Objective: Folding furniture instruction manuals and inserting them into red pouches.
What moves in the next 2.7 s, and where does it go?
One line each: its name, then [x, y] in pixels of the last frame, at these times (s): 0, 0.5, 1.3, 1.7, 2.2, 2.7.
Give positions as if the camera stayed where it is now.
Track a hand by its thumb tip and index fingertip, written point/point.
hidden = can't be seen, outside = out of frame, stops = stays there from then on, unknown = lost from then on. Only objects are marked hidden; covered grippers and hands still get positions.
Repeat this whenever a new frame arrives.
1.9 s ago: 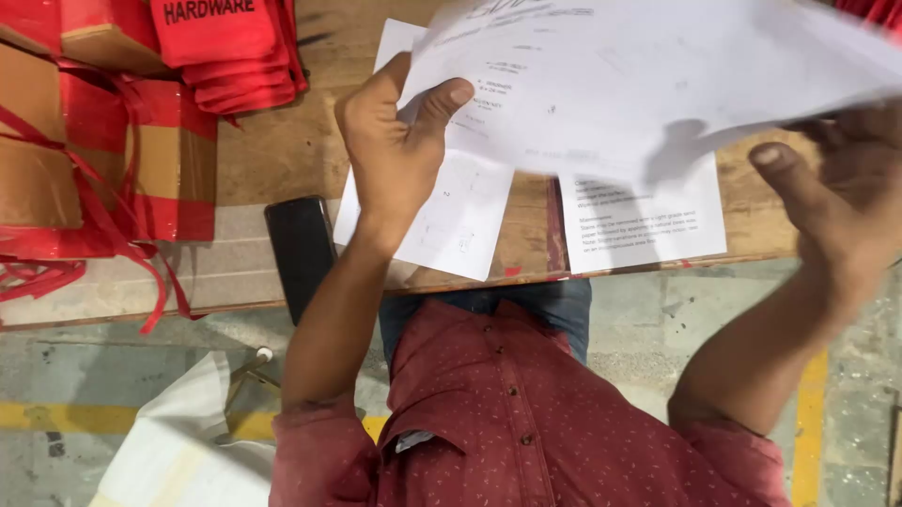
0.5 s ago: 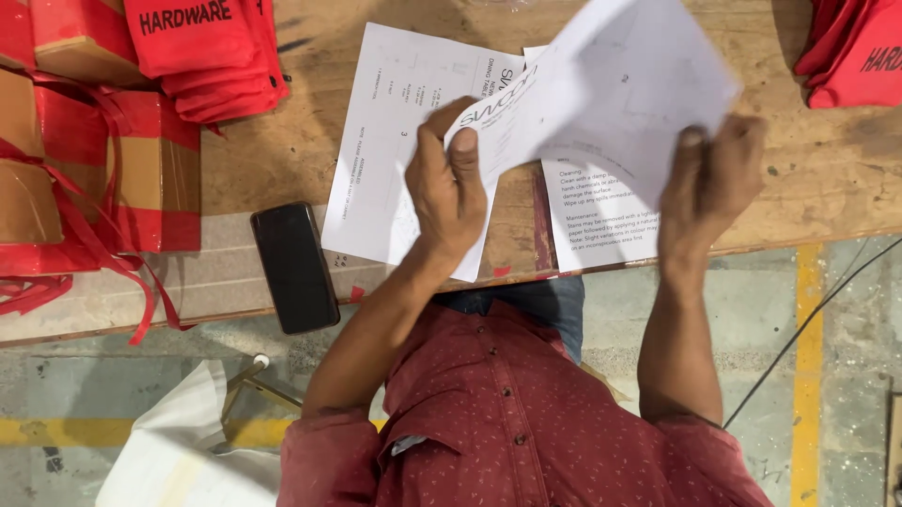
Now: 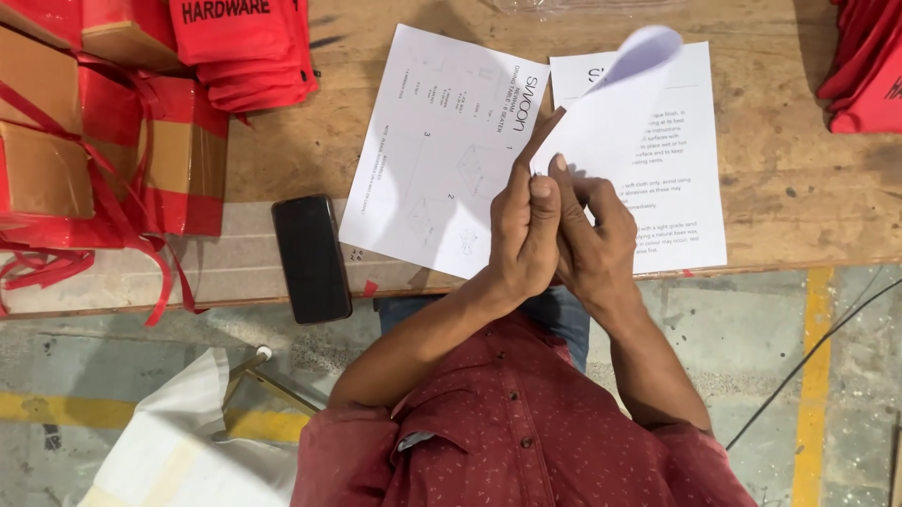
white instruction manual sheet: [609, 115] [636, 151] [604, 205] [556, 226] [545, 251] [568, 163]
left hand: [544, 184]/[556, 122] [529, 165]/[560, 143] [543, 148]/[578, 115] [533, 151]/[542, 123] [606, 146]/[607, 133] [565, 46]/[585, 17]
right hand: [540, 202]/[554, 163] [611, 181]/[722, 95] [693, 160]/[681, 161] [624, 146]/[611, 164] [597, 167]/[587, 182] [622, 203]/[615, 209]

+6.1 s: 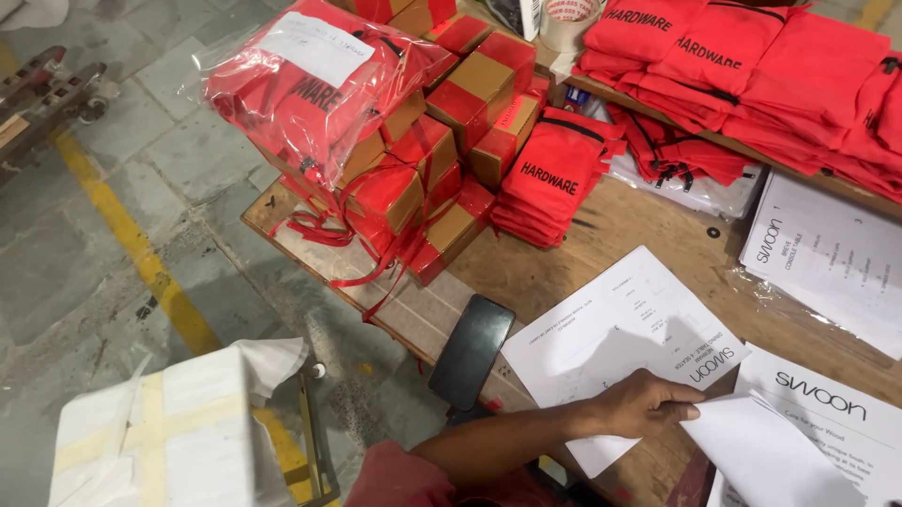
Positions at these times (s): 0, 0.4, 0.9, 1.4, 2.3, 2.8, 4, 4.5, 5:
white instruction manual sheet: [768, 458] [724, 440] [716, 454] [721, 456] [722, 456] [724, 467] [767, 449] [729, 471] [694, 461]
left hand: [695, 416]/[703, 401] [687, 415]/[708, 401] [691, 412]/[704, 396] [696, 416]/[704, 401] [692, 406]/[702, 399] [696, 415]/[703, 409] [709, 443]/[711, 436] [697, 458]/[694, 451] [625, 445]/[647, 436]
right hand: [821, 450]/[829, 431] [742, 407]/[749, 388] [743, 404]/[741, 386] [758, 406]/[756, 391] [763, 396]/[758, 402] [751, 405]/[749, 403] [826, 434]/[816, 414] [804, 463]/[796, 441] [766, 459]/[764, 452]

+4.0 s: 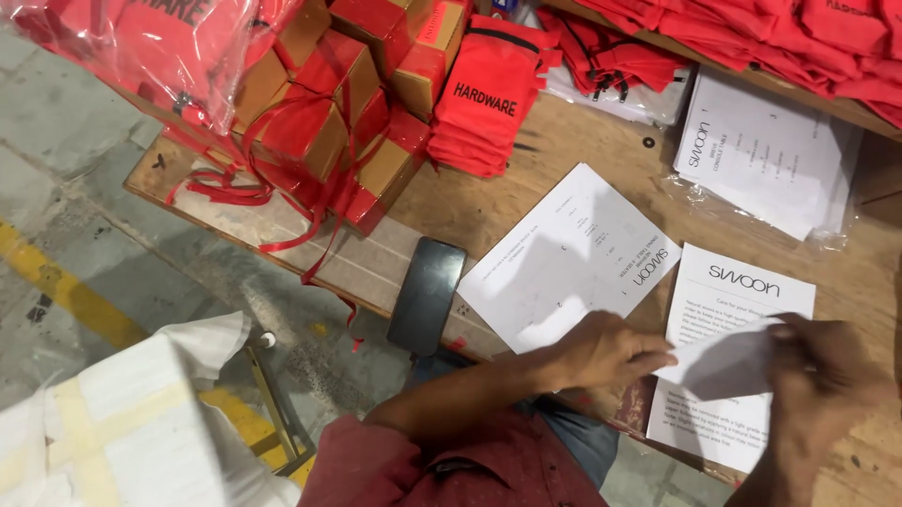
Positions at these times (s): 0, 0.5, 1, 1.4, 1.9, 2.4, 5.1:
white instruction manual sheet: [722, 363] [692, 390] [658, 385] [614, 355] [605, 361] [562, 324] [688, 410]
red HARDWARE zip pouch: hidden outside outside outside outside outside [592, 335]
left hand: [670, 365]/[670, 358] [661, 382]/[657, 376] [593, 381]/[612, 369] [572, 347]/[583, 342] [571, 353]/[570, 349] [544, 327]/[539, 341] [590, 326]/[609, 283]
right hand: [774, 342]/[766, 324] [758, 372]/[751, 353] [722, 373]/[720, 366] outside outside outside [664, 444]/[673, 419]

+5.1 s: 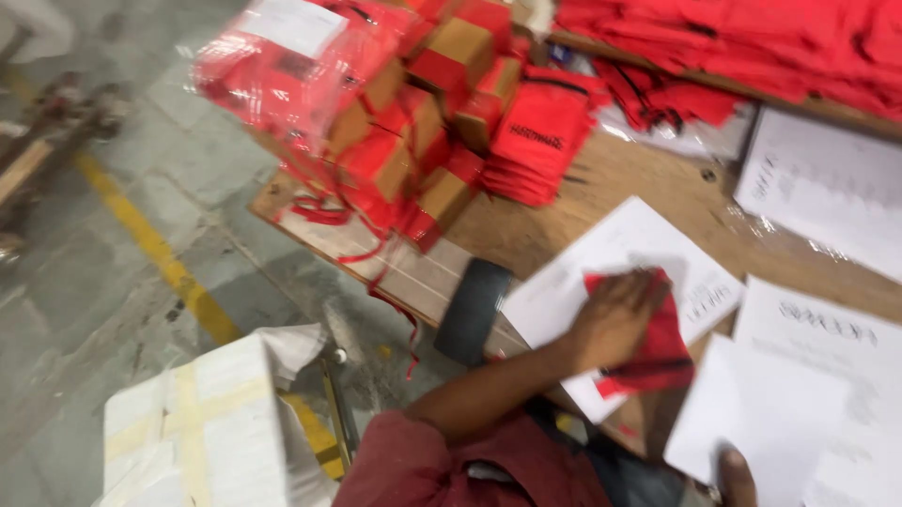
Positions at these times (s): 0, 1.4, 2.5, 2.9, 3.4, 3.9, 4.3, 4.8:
white instruction manual sheet: [754, 415] [728, 411] [676, 390] [659, 387] [655, 398] [652, 397] [666, 397] [695, 399]
red HARDWARE zip pouch: [643, 332] [658, 300] [667, 286] [667, 286] [677, 288] [665, 291] [666, 300] [672, 314]
left hand: [641, 324]/[659, 280] [653, 301]/[656, 257] [661, 344]/[661, 337] [673, 333]/[672, 329] [683, 347]/[698, 340] [673, 356]/[685, 347] [673, 360]/[684, 355] [682, 380]/[690, 370]
right hand: [725, 449]/[738, 426] [723, 442]/[734, 429] [679, 414]/[668, 408] [665, 412]/[658, 391] [665, 408]/[663, 386] [672, 394]/[654, 386] [682, 383]/[663, 378] [677, 393]/[665, 385]

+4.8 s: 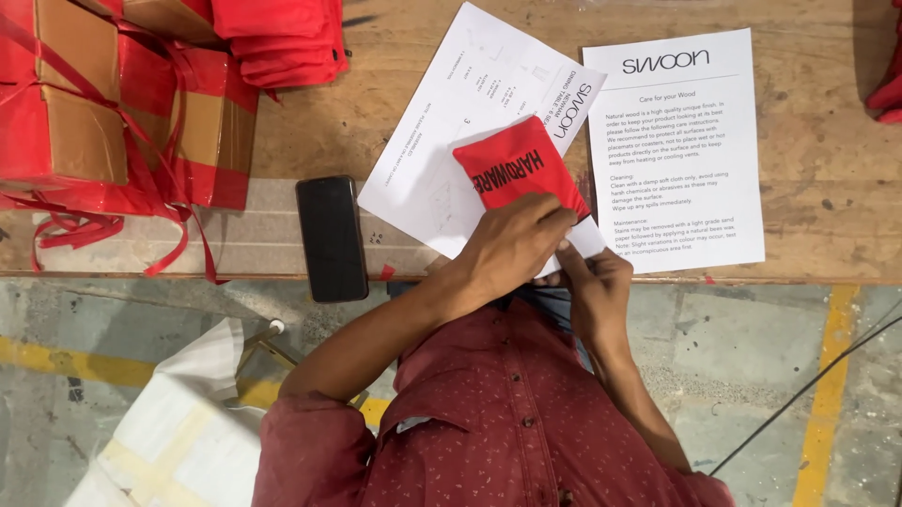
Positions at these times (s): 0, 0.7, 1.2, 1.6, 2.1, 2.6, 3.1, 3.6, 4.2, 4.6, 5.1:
white instruction manual sheet: [581, 239] [567, 223] [513, 178] hidden hidden hidden hidden hidden hidden hidden hidden
red HARDWARE zip pouch: [519, 175] [499, 178] [452, 144] [447, 151] [454, 154] [455, 155] [455, 154] [454, 161] [459, 164] [446, 165] [447, 171]
left hand: [560, 230]/[563, 218] [528, 243]/[552, 215] [486, 186]/[497, 171] [457, 180]/[477, 151] [471, 184]/[480, 157] [476, 188]/[481, 154] [482, 191]/[482, 153] [471, 209]/[486, 163] [485, 228]/[448, 228] [464, 265]/[455, 193] [453, 263]/[409, 191]
right hand: [563, 243]/[551, 241] [544, 234]/[542, 236] [493, 186]/[494, 182] [494, 208]/[492, 175] [504, 210]/[510, 200] [498, 224]/[499, 201] [491, 224]/[488, 209] [484, 248]/[476, 226] [503, 233]/[501, 202] [483, 233]/[478, 200] [437, 240]/[443, 228]

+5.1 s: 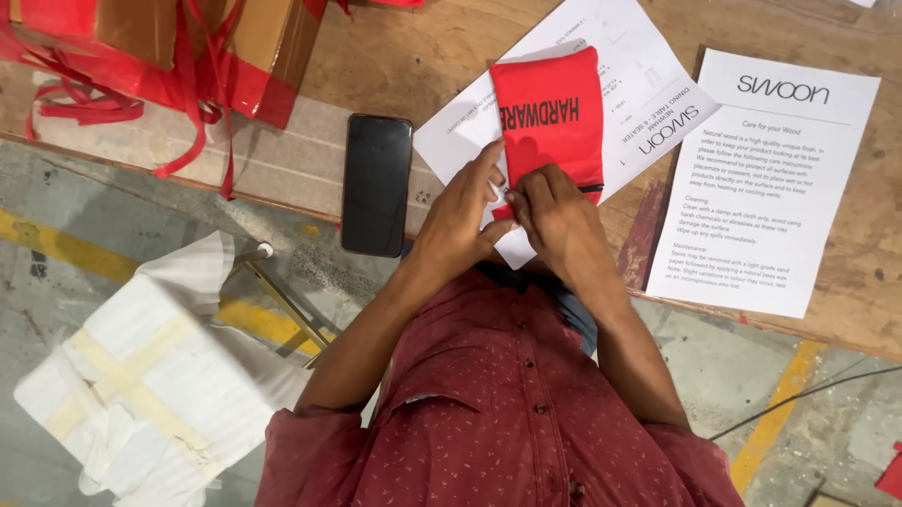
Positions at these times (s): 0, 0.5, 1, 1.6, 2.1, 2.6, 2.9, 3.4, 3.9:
red HARDWARE zip pouch: [550, 130] [556, 126] [556, 125] [547, 127] [570, 130] [573, 126] [571, 128] [548, 27] hidden
Swoon wood care sheet: [761, 183] [761, 183] [761, 183] [761, 183] [874, 142] [874, 181] [796, 188] [752, 196] [762, 212]
left hand: [517, 231]/[502, 140] [512, 219]/[499, 144] [504, 215]/[501, 146] [490, 212]/[514, 172] [510, 226]/[537, 192] [515, 213]/[541, 175] [556, 225]/[562, 172] [506, 27]/[502, 10] unknown
right hand: [513, 202]/[524, 191] [523, 213]/[510, 193] [527, 226]/[519, 197] [560, 195]/[566, 187] [783, 183]/outside [800, 188]/[795, 210] [728, 184]/[737, 193] [689, 183]/[716, 168] [683, 192]/[725, 180]

